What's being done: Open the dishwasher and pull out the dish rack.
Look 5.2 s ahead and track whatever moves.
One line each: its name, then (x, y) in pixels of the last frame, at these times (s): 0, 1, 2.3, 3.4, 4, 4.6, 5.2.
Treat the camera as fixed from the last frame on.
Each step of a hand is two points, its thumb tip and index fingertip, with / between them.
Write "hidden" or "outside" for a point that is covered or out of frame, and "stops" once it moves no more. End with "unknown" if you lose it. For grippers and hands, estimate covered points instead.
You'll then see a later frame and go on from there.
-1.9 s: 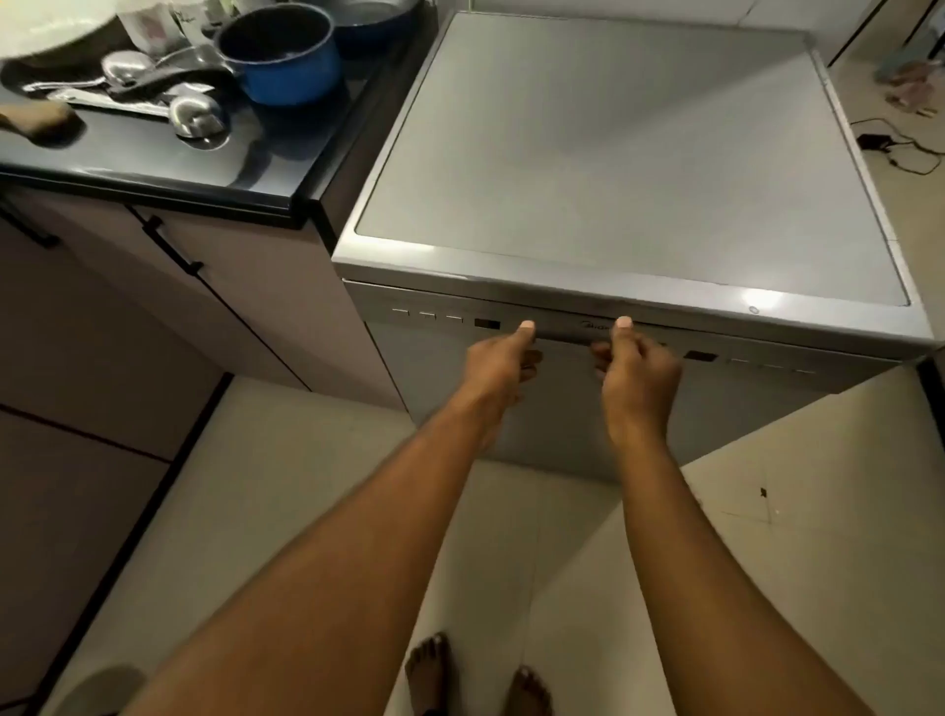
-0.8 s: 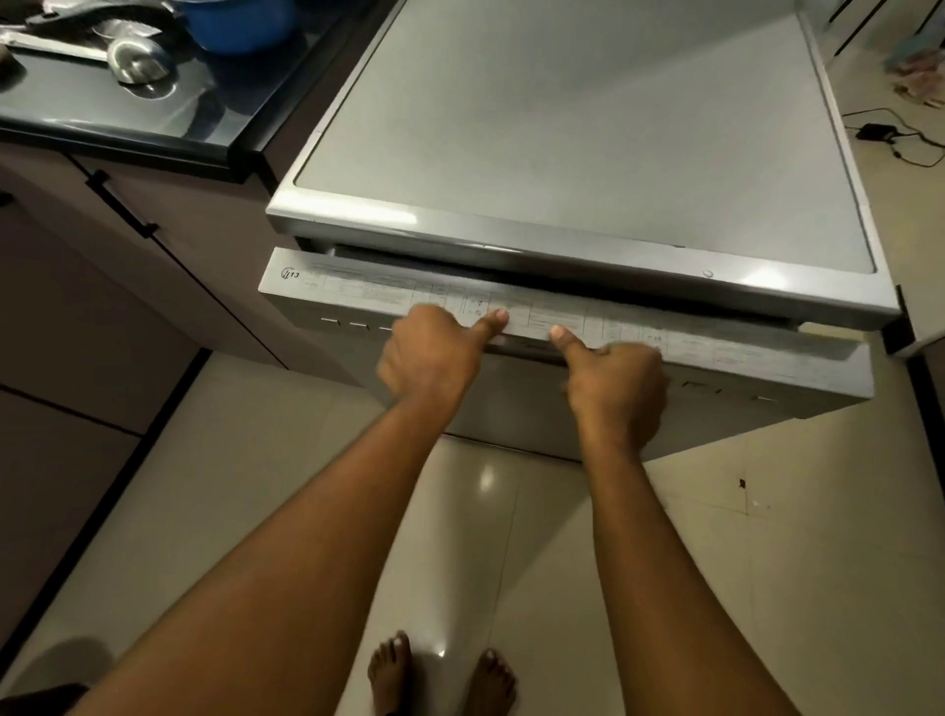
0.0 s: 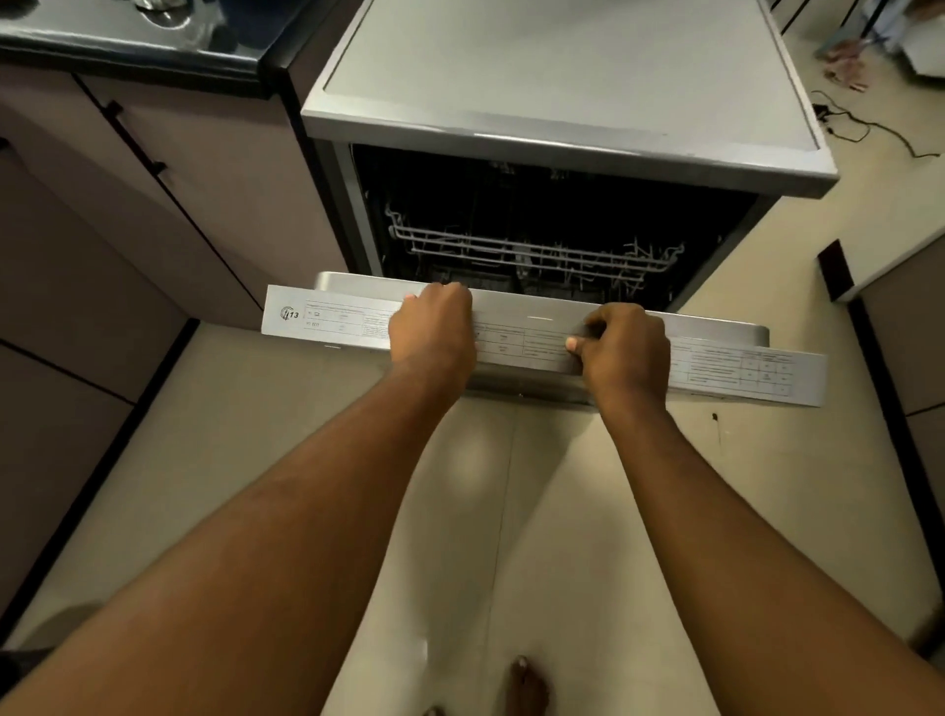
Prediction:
silver dishwasher door: (532, 362) (497, 498) stops
grey wire upper dish rack: (532, 244) (532, 244) (532, 244) (532, 244) (532, 244) (532, 244) (527, 222)
left hand: (465, 334)/(460, 318) (419, 619)/(425, 599) (435, 690)/(425, 636) (410, 596)/(418, 545) (457, 441)/(465, 382) (470, 317)/(474, 263) (478, 281)/(469, 229)
right hand: (568, 341)/(582, 329) (538, 635)/(537, 608) (488, 714)/(501, 653) (463, 608)/(490, 553) (513, 449)/(546, 400) (563, 322)/(589, 273) (570, 299)/(578, 260)

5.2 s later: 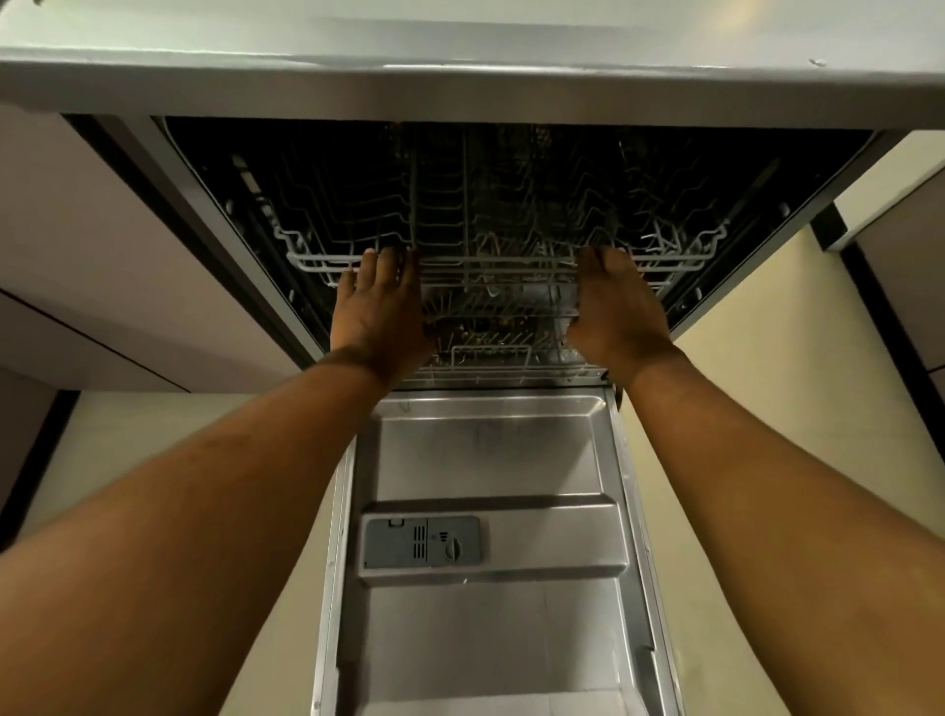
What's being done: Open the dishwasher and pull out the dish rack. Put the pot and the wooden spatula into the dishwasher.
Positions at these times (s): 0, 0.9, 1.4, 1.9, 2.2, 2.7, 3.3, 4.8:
grey wire upper dish rack: (495, 214) (499, 314) (503, 358) (508, 419) (507, 437) (508, 440) (525, 400) (525, 400)
left hand: (438, 318)/(410, 240) (423, 549)/(402, 458) (420, 690)/(407, 576) outside outside outside outside unknown
right hand: (578, 325)/(582, 264) (615, 561)/(627, 468) (634, 696)/(653, 582) outside/(684, 715) outside outside outside unknown

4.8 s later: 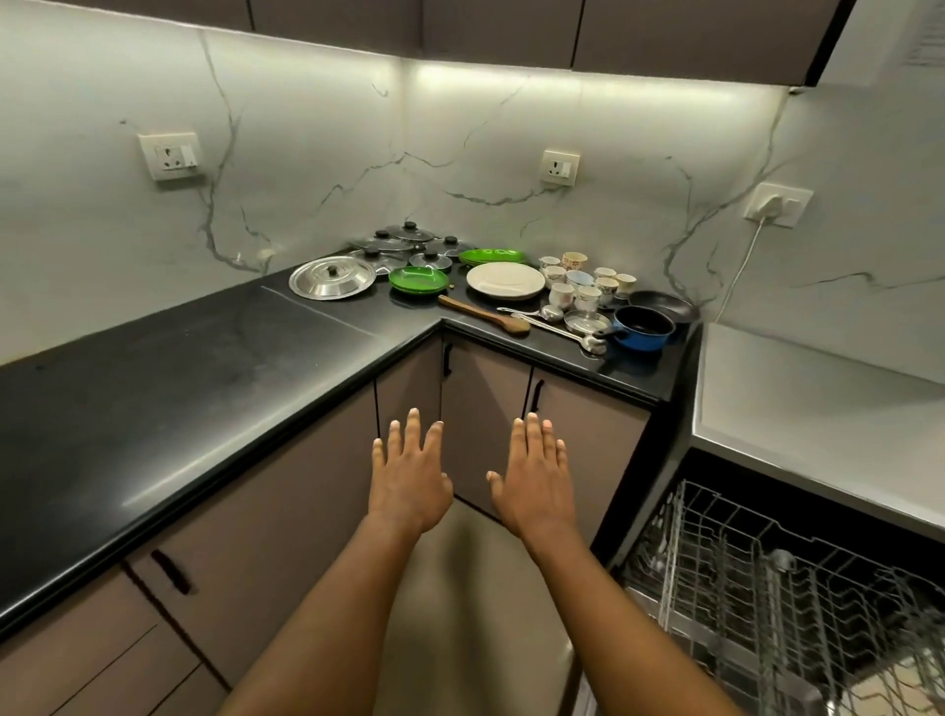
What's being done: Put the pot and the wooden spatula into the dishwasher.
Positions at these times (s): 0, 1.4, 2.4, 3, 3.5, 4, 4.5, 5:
blue pot with black handle: (642, 328) (642, 328) (642, 321) (642, 310) (625, 325) (626, 385) (658, 474) (767, 579)
left hand: (444, 466)/(435, 409) (563, 347)/(569, 324) (569, 372)/(563, 358) (570, 368)/(563, 354) (567, 373)/(573, 362) (567, 425)/(574, 400) (602, 512)/(608, 478) (689, 607)/(695, 556)
right hand: (490, 460)/(524, 407) (596, 342)/(625, 344) (613, 325)/(606, 329) (634, 319)/(626, 341) (625, 357)/(644, 357) (636, 427)/(649, 424) (679, 524)/(687, 519) (786, 661)/(791, 663)

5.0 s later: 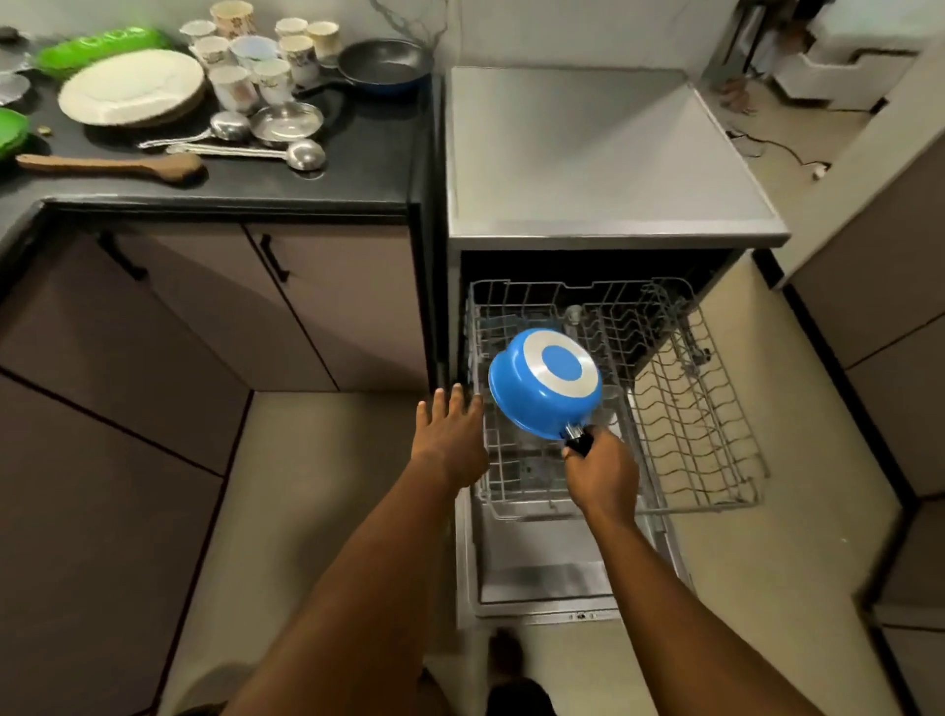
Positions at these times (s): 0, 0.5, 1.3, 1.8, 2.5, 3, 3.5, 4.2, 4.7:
blue pot with black handle: (545, 382) (636, 370) (625, 334) (622, 319) (616, 325) stops
left hand: (485, 444)/(481, 386) (578, 418)/(576, 375) (598, 396)/(586, 362) (600, 402)/(585, 365) (600, 404)/(583, 369) (603, 401)/(587, 366) (581, 417)/(569, 386) (343, 393)/(320, 359) (216, 338)/(207, 304)
right hand: (575, 447)/(580, 444) (656, 421)/(659, 419) (646, 377)/(649, 370) (644, 361)/(651, 345) (646, 359)/(654, 338) (628, 377)/(658, 346) (613, 414)/(621, 390) (396, 371)/(398, 333) (286, 304)/(296, 267)

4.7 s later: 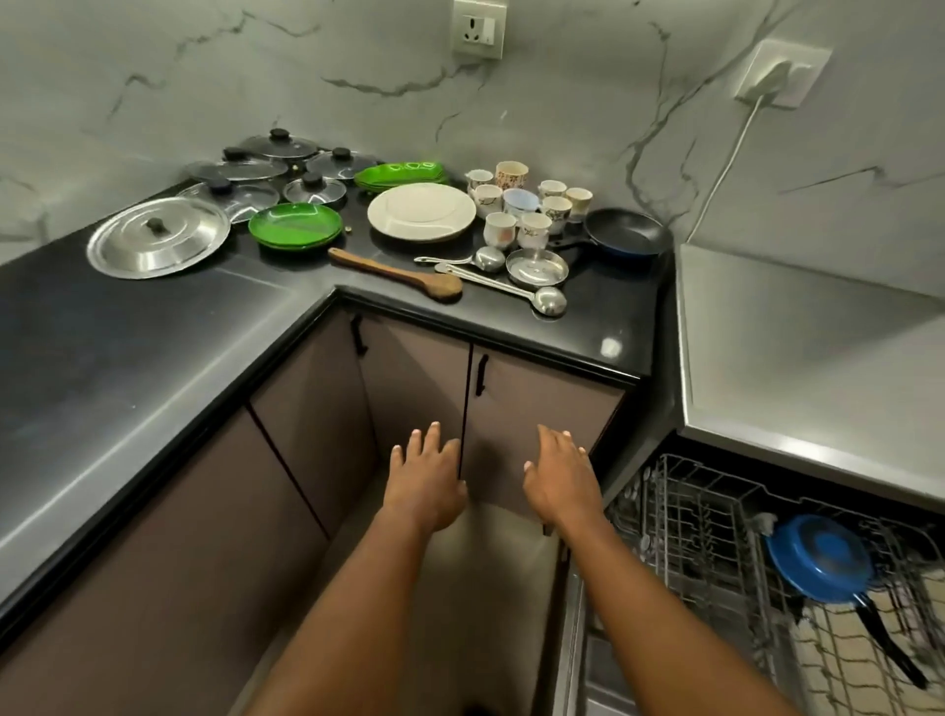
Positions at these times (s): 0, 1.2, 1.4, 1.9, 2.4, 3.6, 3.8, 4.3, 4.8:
wooden spatula: (399, 275) (399, 275) (396, 273) (409, 289) (417, 291) (513, 428) (532, 467) (570, 588) (776, 714)
left hand: (461, 474)/(456, 432) (356, 309)/(353, 275) (335, 296)/(335, 266) (331, 292)/(335, 276) (318, 296)/(333, 278) (456, 434)/(457, 390) (469, 477)/(467, 426) (501, 592)/(504, 524) outside/(702, 657)
right hand: (529, 458)/(544, 421) (420, 271)/(431, 286) (396, 250)/(402, 286) (393, 272)/(384, 290) (410, 274)/(407, 283) (511, 436)/(507, 435) (527, 477)/(523, 472) (564, 612)/(567, 604) outside

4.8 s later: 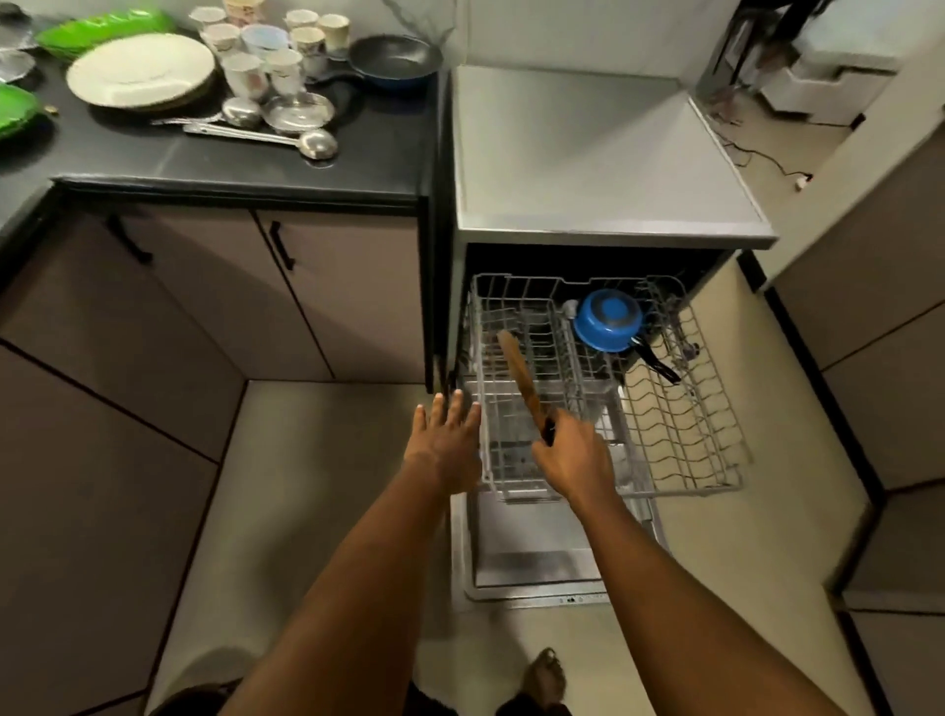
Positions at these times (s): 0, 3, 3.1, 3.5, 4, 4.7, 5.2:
wooden spatula: (537, 413) (674, 282) (674, 281) (691, 274) (671, 282) (669, 292) (669, 291)
left hand: (480, 453)/(477, 393) (605, 391)/(589, 362) (606, 391)/(590, 362) unknown
right hand: (538, 437)/(544, 429) (657, 288)/(656, 296) (658, 284)/(658, 293) (673, 278)/(672, 289) (650, 290)/(655, 289) (663, 300)/(691, 277) (620, 366)/(628, 342)

